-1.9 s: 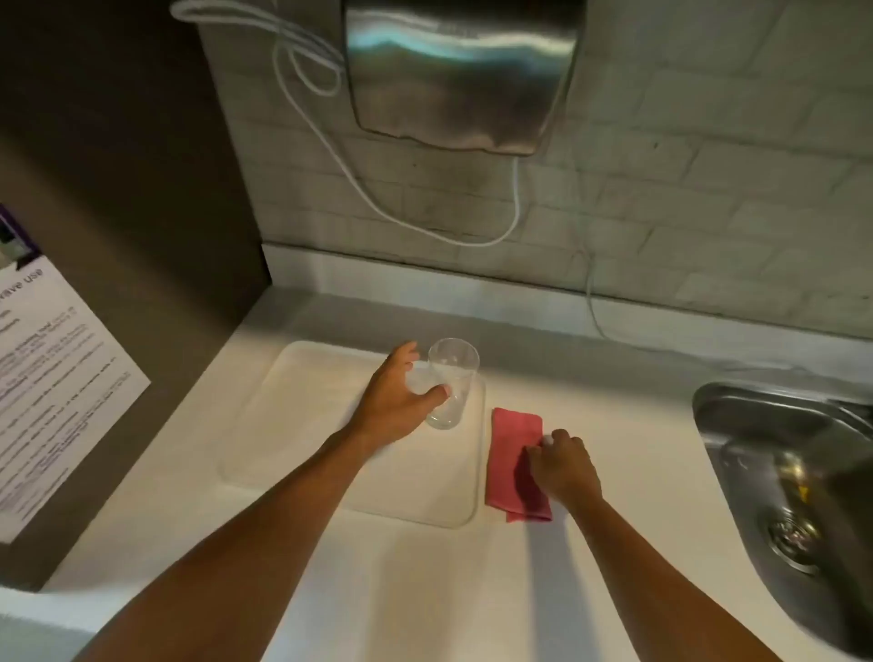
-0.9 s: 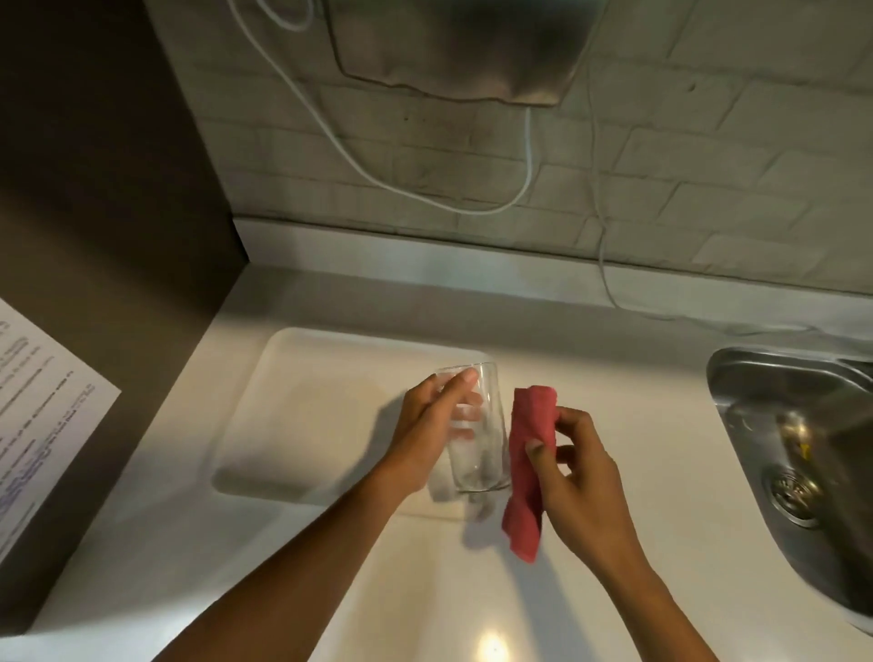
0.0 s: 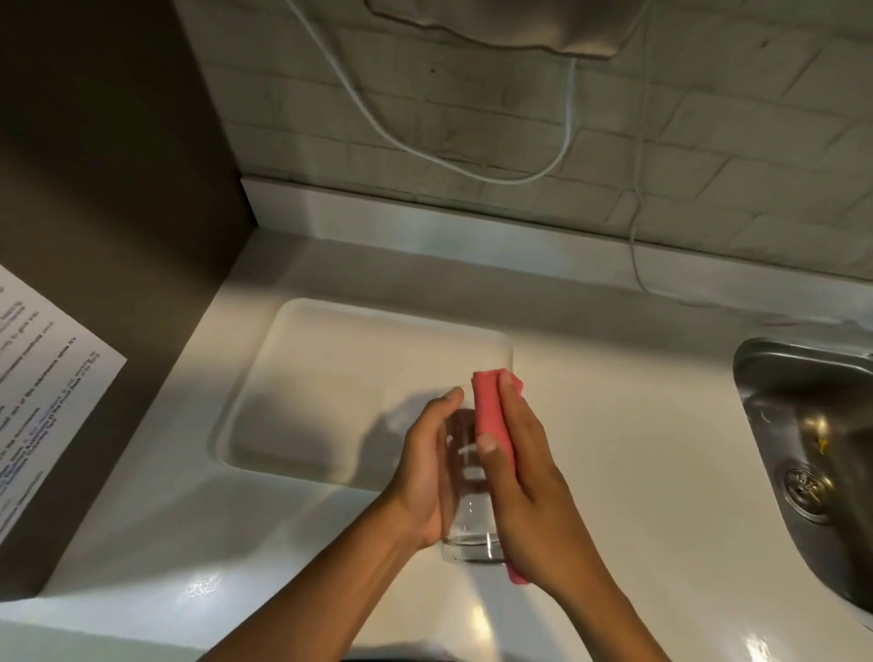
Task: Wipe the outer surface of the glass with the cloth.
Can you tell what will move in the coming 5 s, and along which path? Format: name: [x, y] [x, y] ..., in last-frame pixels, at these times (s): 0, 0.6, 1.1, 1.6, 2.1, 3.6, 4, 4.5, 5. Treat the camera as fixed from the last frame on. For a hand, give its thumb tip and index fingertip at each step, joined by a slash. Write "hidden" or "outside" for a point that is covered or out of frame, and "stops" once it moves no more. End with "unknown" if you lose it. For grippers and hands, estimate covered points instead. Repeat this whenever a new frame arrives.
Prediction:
clear drinking glass: [472, 485] [453, 469] [454, 480] [439, 471] [443, 482] [432, 473] [435, 466] [426, 457] [420, 452]
pink cloth: [496, 457] [472, 481] [477, 480] [455, 491] [461, 474] [453, 493] [457, 491] [449, 487] [438, 506]
left hand: [457, 390]/[494, 405] [438, 392]/[474, 413] [438, 399]/[474, 427] [427, 395]/[465, 422] [431, 403]/[467, 436] [412, 394]/[455, 423] [412, 390]/[454, 414] [402, 381]/[447, 409] [395, 383]/[425, 412]
right hand: [487, 432]/[500, 368] [466, 459]/[470, 396] [468, 448]/[480, 383] [443, 484]/[452, 412] [449, 439]/[458, 375] [440, 472]/[455, 399] [448, 462]/[460, 398] [436, 472]/[444, 400] [431, 512]/[432, 436]

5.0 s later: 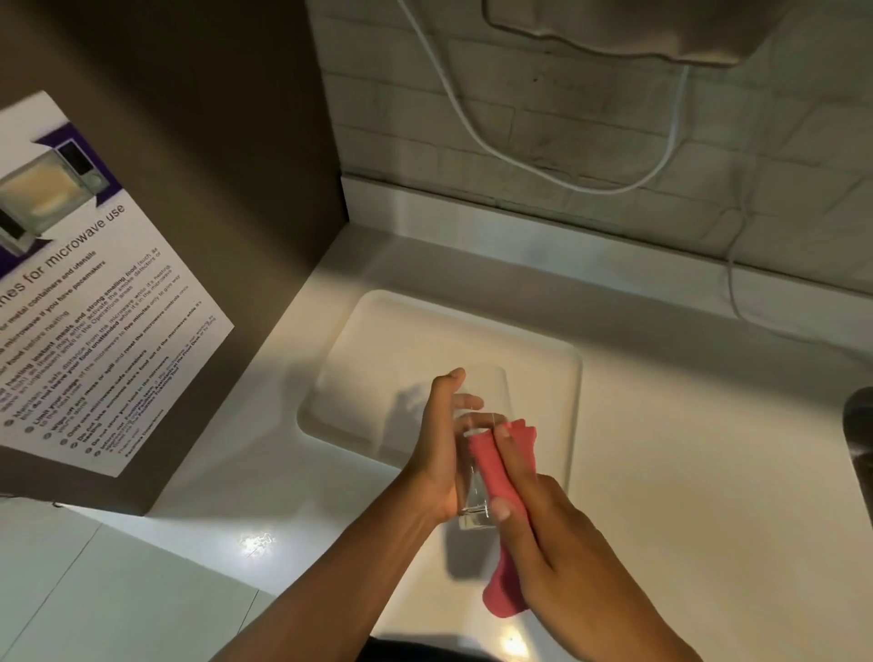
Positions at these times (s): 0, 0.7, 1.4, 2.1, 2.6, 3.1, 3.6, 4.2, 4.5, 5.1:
clear drinking glass: [482, 448] [490, 458] [497, 470] [492, 468] [496, 475] [477, 459] [473, 457] [487, 450] stops
pink cloth: [501, 498] [523, 478] [521, 464] [515, 447] [527, 434] [507, 460] [495, 460] [507, 416] [499, 445] [506, 451]
left hand: [467, 376]/[490, 410] [481, 381]/[504, 414] [502, 398]/[514, 417] [469, 393]/[517, 416] [468, 402]/[511, 426] [442, 395]/[492, 423] [441, 393]/[493, 419] [457, 383]/[499, 413] [448, 388]/[492, 420] [460, 381]/[493, 417]
right hand: [495, 501]/[501, 430] [513, 445]/[525, 385] [519, 421]/[529, 367] [505, 426]/[511, 364] [518, 412]/[524, 355] [499, 453]/[505, 390] [487, 462]/[487, 396] [502, 412]/[514, 352] [496, 433]/[501, 376] [498, 435]/[499, 381]

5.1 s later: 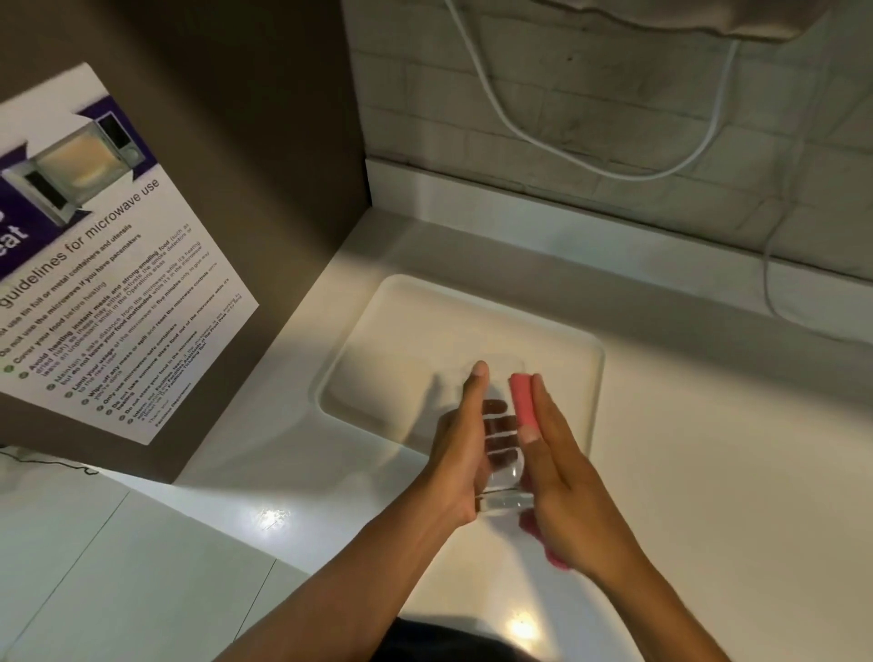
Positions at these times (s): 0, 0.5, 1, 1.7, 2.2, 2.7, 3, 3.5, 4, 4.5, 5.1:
clear drinking glass: [501, 437] [480, 415] [492, 426] [498, 426] [512, 447] [506, 442] [521, 459] [510, 443] [498, 438] [493, 442] [513, 450]
pink cloth: [527, 437] [506, 465] [511, 457] [532, 488] [532, 464] [532, 455] [555, 454] [540, 441] [522, 457] [521, 456] [547, 444]
left hand: [481, 366]/[512, 404] [453, 352]/[492, 391] [464, 363]/[502, 402] [460, 365]/[499, 394] [511, 376]/[529, 403] [488, 371]/[528, 408] [504, 376]/[539, 419] [486, 371]/[527, 414] [472, 368]/[520, 409] [465, 369]/[519, 403] [481, 376]/[504, 420]
right hand: [520, 421]/[522, 366] [510, 472]/[504, 399] [520, 447]/[517, 390] [536, 453]/[530, 408] [539, 476]/[551, 407] [526, 457]/[529, 394] [556, 408]/[558, 355] [540, 439]/[546, 380] [528, 473]/[528, 402] [527, 463]/[525, 399] [559, 418]/[558, 364]

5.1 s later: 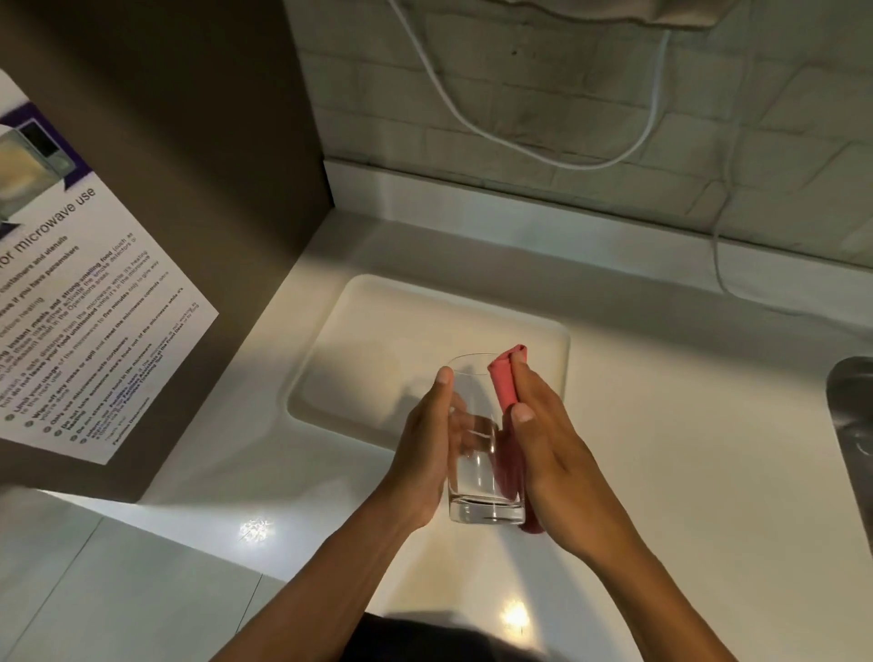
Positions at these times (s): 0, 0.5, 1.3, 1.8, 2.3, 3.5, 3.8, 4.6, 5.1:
clear drinking glass: [482, 440] [487, 427] [480, 434] [469, 432] [478, 439] [484, 420] [460, 409] [466, 414] [472, 423]
pink cloth: [509, 430] [518, 446] [496, 393] [486, 387] [494, 375] [513, 429] [480, 442] [501, 445] [510, 459]
left hand: [445, 369]/[473, 411] [468, 355]/[492, 391] [457, 362]/[512, 385] [442, 357]/[497, 385] [453, 360]/[506, 390] [503, 368]/[500, 379] [454, 358]/[486, 378] [439, 357]/[474, 373] [437, 369]/[477, 387]
right hand: [518, 404]/[516, 351] [518, 414]/[519, 358] [496, 409]/[508, 341] [486, 408]/[500, 344] [500, 385]/[509, 327] [512, 373]/[527, 322] [484, 433]/[493, 368] [502, 387]/[501, 343] [517, 398]/[519, 353]

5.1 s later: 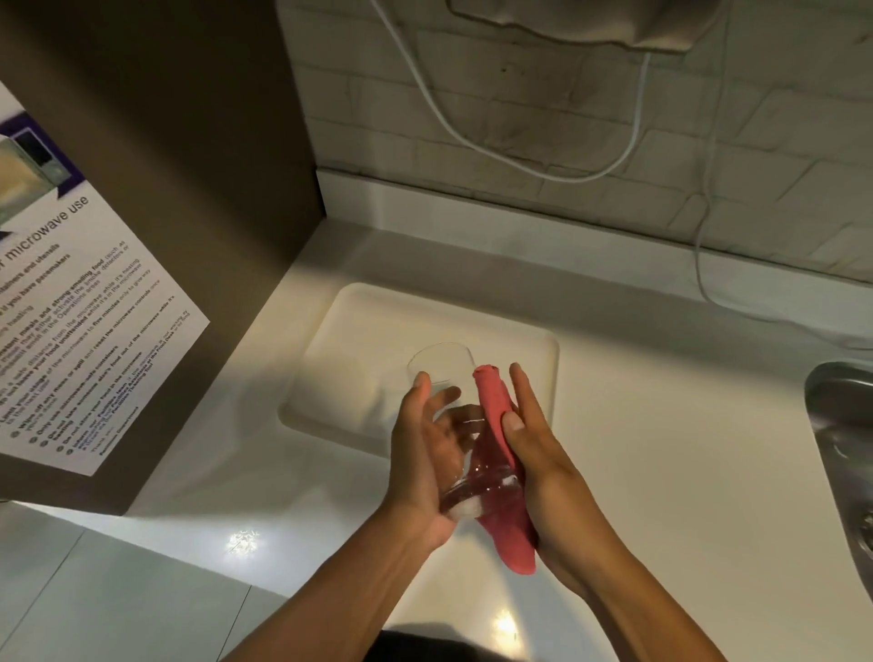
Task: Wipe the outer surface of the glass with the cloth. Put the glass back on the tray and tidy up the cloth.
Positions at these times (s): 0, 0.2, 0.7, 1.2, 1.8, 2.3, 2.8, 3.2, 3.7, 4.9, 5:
clear drinking glass: [464, 430] [447, 415] [449, 449] [455, 448] [467, 440] [469, 440] [462, 440] [476, 441] [459, 422] [457, 367] [456, 359]
pink cloth: [502, 464] [491, 476] [476, 468] [472, 458] [483, 458] [481, 456] [485, 451] [497, 447] [499, 448] [498, 510] [504, 510]
left hand: [430, 376]/[469, 394] [412, 362]/[473, 382] [435, 394]/[490, 410] [436, 396]/[493, 405] [442, 390]/[485, 406] [448, 386]/[489, 404] [440, 389]/[494, 408] [447, 384]/[494, 407] [444, 382]/[486, 390] [468, 335]/[415, 317] [474, 328]/[414, 302]
right hand: [508, 404]/[510, 359] [499, 431]/[481, 384] [487, 470]/[485, 394] [482, 406]/[458, 376] [507, 402]/[472, 381] [501, 396]/[461, 386] [509, 416]/[470, 386] [523, 399]/[476, 381] [510, 385]/[476, 359] [510, 475]/[471, 460] [510, 487]/[466, 467]

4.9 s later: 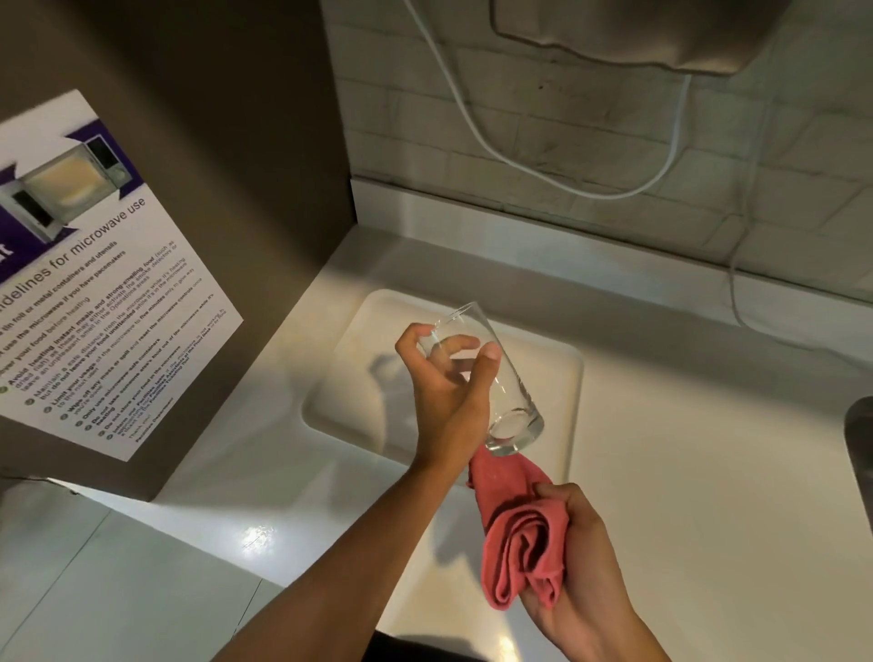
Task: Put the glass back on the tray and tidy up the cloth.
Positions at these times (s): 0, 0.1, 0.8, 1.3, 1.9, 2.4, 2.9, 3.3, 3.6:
pink cloth: [517, 525] [523, 526] [554, 530] [541, 517] [512, 540] [552, 494] [606, 541] [622, 557] [613, 490]
left hand: [495, 348]/[443, 327] [502, 341]/[443, 312] [521, 417]/[475, 330] [485, 455]/[485, 472] [487, 488]/[501, 484] [530, 477]/[541, 462] [599, 503]/[583, 504] [616, 503]/[628, 474] [596, 417]/[619, 410]
right hand: [531, 491]/[491, 472] [531, 503]/[486, 479] [583, 520]/[556, 515] [580, 533]/[522, 499] [544, 542]/[527, 470] [605, 491]/[598, 455] [665, 548]/[671, 526] [676, 542]/[668, 520] [660, 453]/[651, 448]

